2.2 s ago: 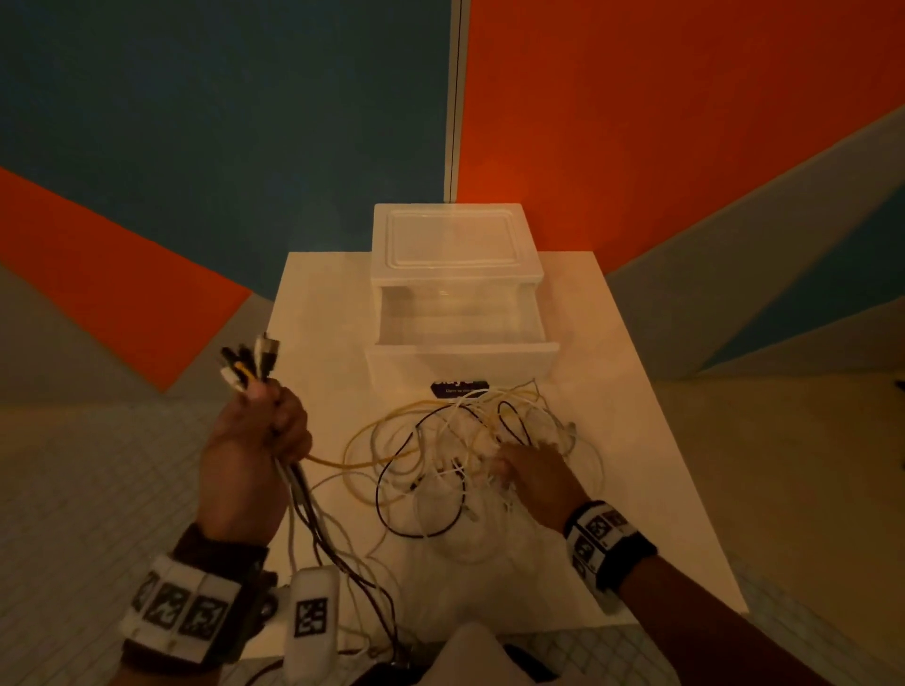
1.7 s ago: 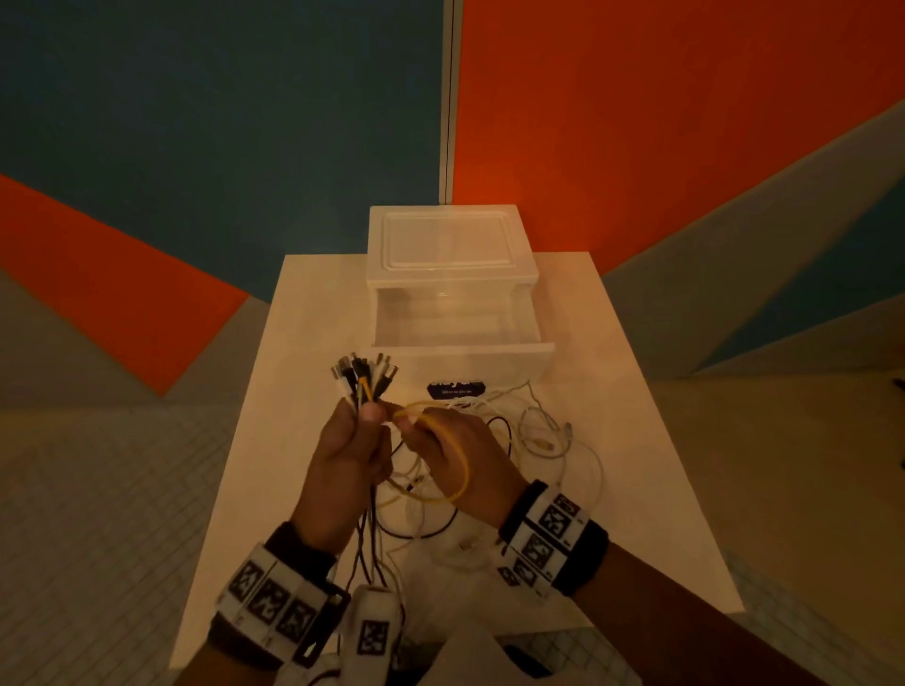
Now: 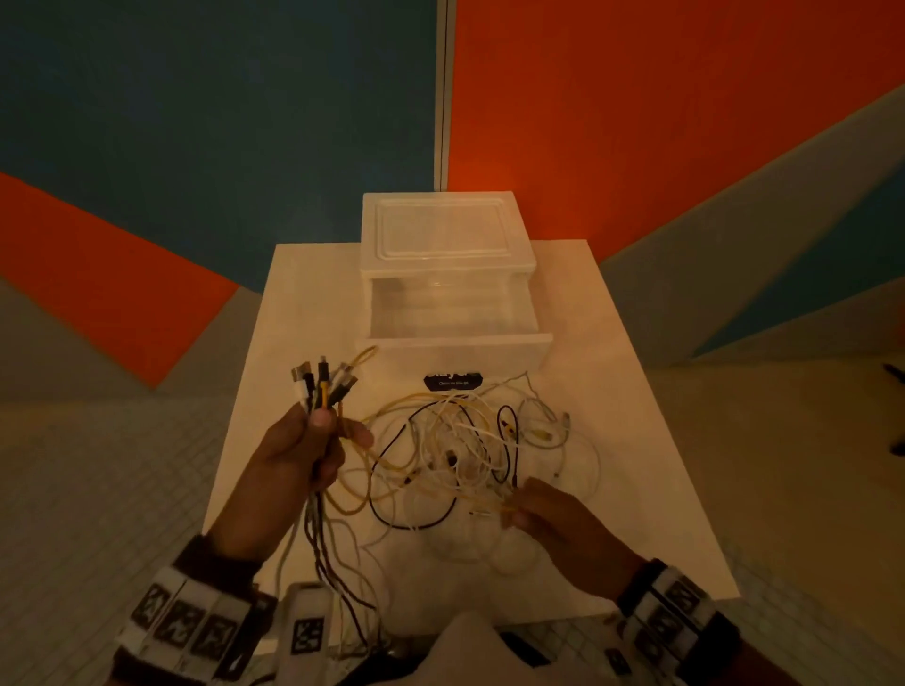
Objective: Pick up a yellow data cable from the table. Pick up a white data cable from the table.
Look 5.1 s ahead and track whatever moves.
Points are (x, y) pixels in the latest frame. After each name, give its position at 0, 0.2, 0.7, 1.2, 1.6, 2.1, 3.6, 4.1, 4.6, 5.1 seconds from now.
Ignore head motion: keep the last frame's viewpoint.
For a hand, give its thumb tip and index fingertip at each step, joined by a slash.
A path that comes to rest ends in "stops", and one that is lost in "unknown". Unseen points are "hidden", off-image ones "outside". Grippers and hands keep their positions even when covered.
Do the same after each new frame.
bundle of data cables: (317, 467) (279, 462) (297, 475) (332, 495) (345, 498) (336, 530) (399, 485) (383, 489) (272, 479) (347, 468)
yellow data cable: (389, 471) (349, 483) (399, 577) (400, 583) (362, 570) (383, 616) (441, 583) (447, 590) (415, 569) (411, 575)
white data cable: hidden hidden (489, 517) (489, 517) (489, 517) (489, 517) (419, 462) (420, 485) (430, 478) (408, 438)
left hand: (326, 407)/(351, 432) (284, 404)/(302, 441) (296, 421)/(305, 446) (334, 437)/(340, 457) (343, 444)/(352, 464) (338, 482)/(345, 503) (397, 419)/(420, 430) (385, 425)/(390, 453) (253, 414)/(274, 429) (355, 397)/(360, 421)

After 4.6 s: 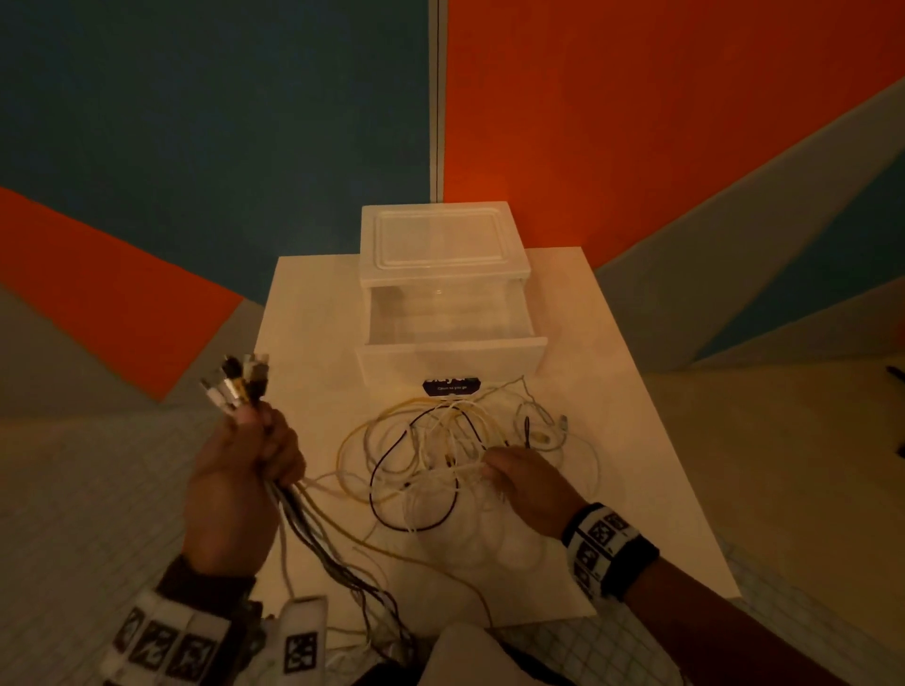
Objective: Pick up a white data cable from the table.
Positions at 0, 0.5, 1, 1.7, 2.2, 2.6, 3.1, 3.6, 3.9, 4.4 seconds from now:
bundle of data cables: (271, 474) (344, 462) (214, 474) (377, 453) (216, 424) (298, 431) (266, 446) (298, 458) (360, 475) (335, 501)
yellow data cable: (410, 560) (405, 564) (364, 559) (412, 555) (366, 541) (402, 531) (369, 552) (388, 569) (417, 586) hidden
white data cable: (424, 474) (402, 433) (336, 397) (413, 404) (276, 374) (347, 398) (337, 472) (365, 491) hidden hidden
left hand: (254, 412)/(273, 426) (351, 394)/(356, 417) (187, 396)/(204, 397) (373, 394)/(397, 394) (200, 365)/(198, 362) (283, 369)/(294, 382) (259, 383)/(279, 401) (298, 403)/(307, 425) (360, 414)/(367, 436) (324, 428)/(339, 441)
right hand: (485, 464)/(486, 476) (422, 436)/(429, 420) (508, 404)/(501, 406) (423, 405)/(427, 407) (509, 448)/(507, 447) (407, 456)/(388, 406) (577, 615)/(595, 644) (569, 543)/(557, 529) (340, 557)/(333, 496) (375, 606)/(407, 615)

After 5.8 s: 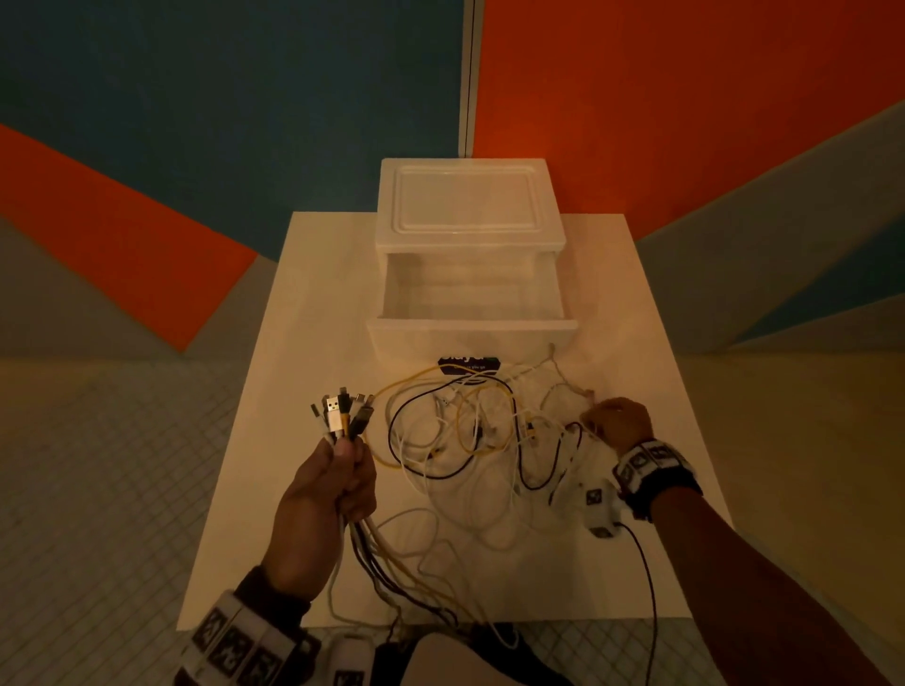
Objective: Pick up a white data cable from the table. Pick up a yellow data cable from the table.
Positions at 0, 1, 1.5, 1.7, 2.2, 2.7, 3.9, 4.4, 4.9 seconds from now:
bundle of data cables: (349, 502) (381, 462) (385, 472) (392, 477) (294, 462) (350, 463) (185, 443) (214, 446) (273, 465)
off-white data cable: (568, 403) (424, 390) (404, 443) (411, 457) (404, 470) (417, 388) (398, 335) (397, 399) (404, 541)
left hand: (347, 443)/(356, 463) (383, 388)/(404, 399) (379, 398)/(404, 409) (386, 411)/(420, 412) (268, 382)/(287, 414) (350, 379)/(388, 370) (154, 381)/(146, 394) (191, 378)/(204, 397) (261, 395)/(277, 421)
right hand: (586, 418)/(591, 423) (440, 390)/(435, 378) (391, 394)/(442, 410) (396, 406)/(425, 432) (475, 456)/(485, 476) (443, 381)/(447, 395) (664, 281)/(646, 296) (679, 458)/(668, 485) (599, 597)/(600, 615)

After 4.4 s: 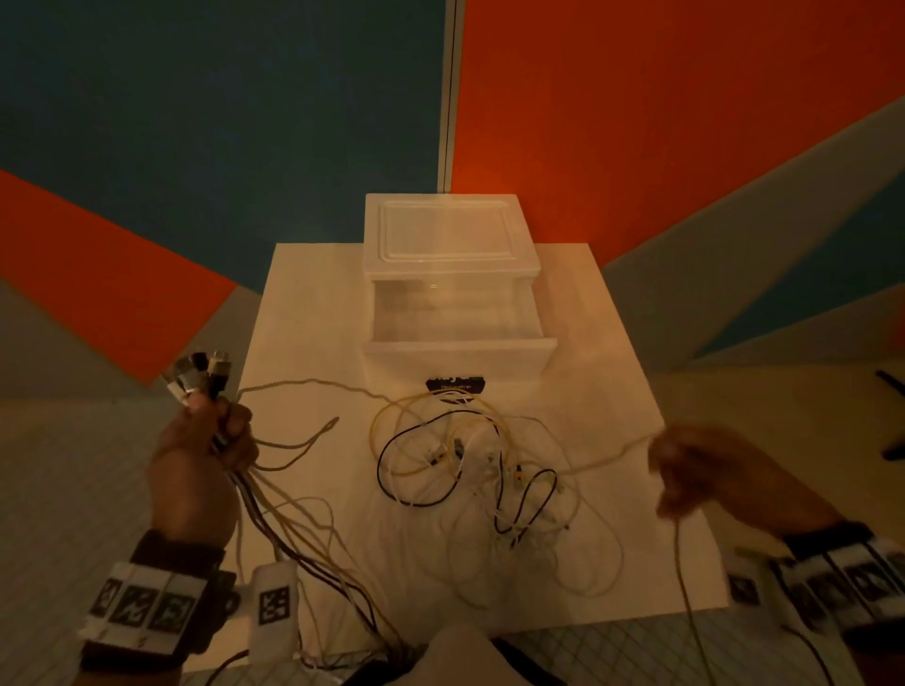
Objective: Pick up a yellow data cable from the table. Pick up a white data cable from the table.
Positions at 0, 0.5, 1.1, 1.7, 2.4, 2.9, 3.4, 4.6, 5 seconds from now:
bundle of data cables: (226, 464) (287, 479) (299, 527) (339, 517) (353, 473) (368, 472) (350, 464) (199, 459) (205, 462)
off-white data cable: (410, 407) (415, 545) (380, 571) hidden hidden hidden hidden hidden hidden
yellow data cable: (410, 400) (410, 400) (410, 400) (414, 397) (408, 396) (383, 403) (399, 401) (344, 363) (353, 402)
left hand: (203, 398)/(218, 415) (274, 412)/(291, 436) (284, 464)/(303, 493) (327, 455)/(341, 483) (345, 405)/(358, 421) (362, 413)/(390, 404) (340, 397)/(356, 411) (174, 399)/(175, 407) (174, 399)/(190, 392)
right hand: (659, 454)/(651, 478) (596, 596)/(596, 616) (438, 523)/(421, 518) (521, 447)/(523, 446) (446, 416)/(432, 373) (374, 407)/(392, 385) (376, 452)/(378, 455) (539, 371)/(532, 381) (601, 461)/(604, 477)

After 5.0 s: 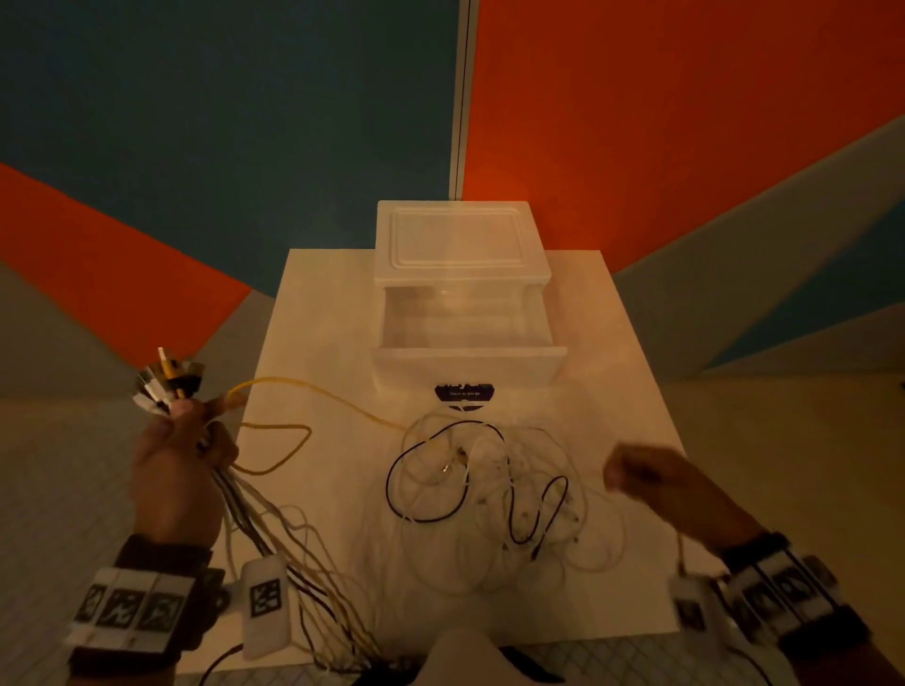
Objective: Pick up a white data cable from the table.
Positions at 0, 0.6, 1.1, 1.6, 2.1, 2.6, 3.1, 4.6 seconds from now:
bundle of data cables: (215, 467) (292, 488) (315, 503) (270, 498) (315, 530) (299, 531) (294, 533) (369, 507)
yellow data cable: (361, 410) (411, 535) (379, 554) (381, 583) (362, 601) (345, 592) (335, 588) hidden
white data cable: (447, 474) (447, 474) (447, 474) (447, 474) (447, 474) (447, 474) (449, 442) (397, 499)
left hand: (187, 403)/(202, 397) (291, 428)/(296, 444) (312, 439)/(323, 462) (259, 436)/(274, 454) (313, 469)/(325, 486) (294, 472)/(311, 488) (292, 476)/(305, 496) (364, 433)/(390, 436)
right hand: (610, 473)/(613, 490) (578, 573)/(573, 575) (409, 577)/(419, 575) (474, 659)/(491, 658) (422, 507)/(417, 506) (445, 490)/(459, 454) (454, 460)/(459, 441) (383, 426)/(378, 389)

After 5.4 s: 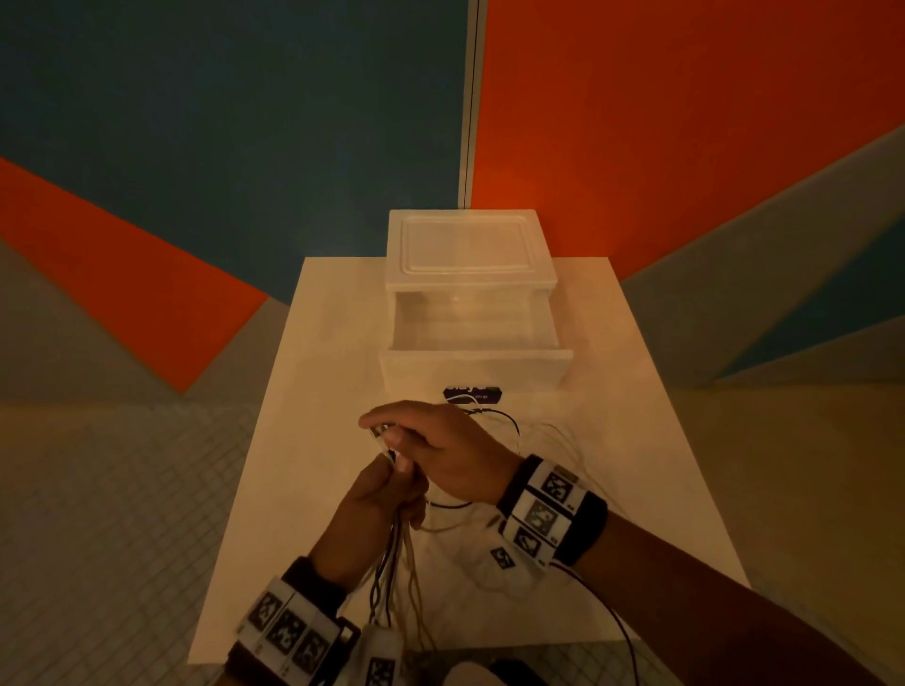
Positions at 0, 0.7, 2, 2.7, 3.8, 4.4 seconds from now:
bundle of data cables: (394, 521) (341, 495) (296, 485) (303, 462) (284, 467) (270, 447)
white data cable: (431, 526) (408, 435) (377, 339) (379, 432) (346, 448) (353, 492)
left hand: (410, 456)/(415, 479) (351, 417)/(376, 418) (283, 408)/(310, 399) (284, 392)/(304, 406) (263, 393)/(282, 411) (244, 373)/(271, 376)
right hand: (391, 426)/(367, 414) (445, 451)/(451, 471) (482, 437)/(469, 441) (493, 470)/(480, 456) (384, 512)/(370, 520) unknown

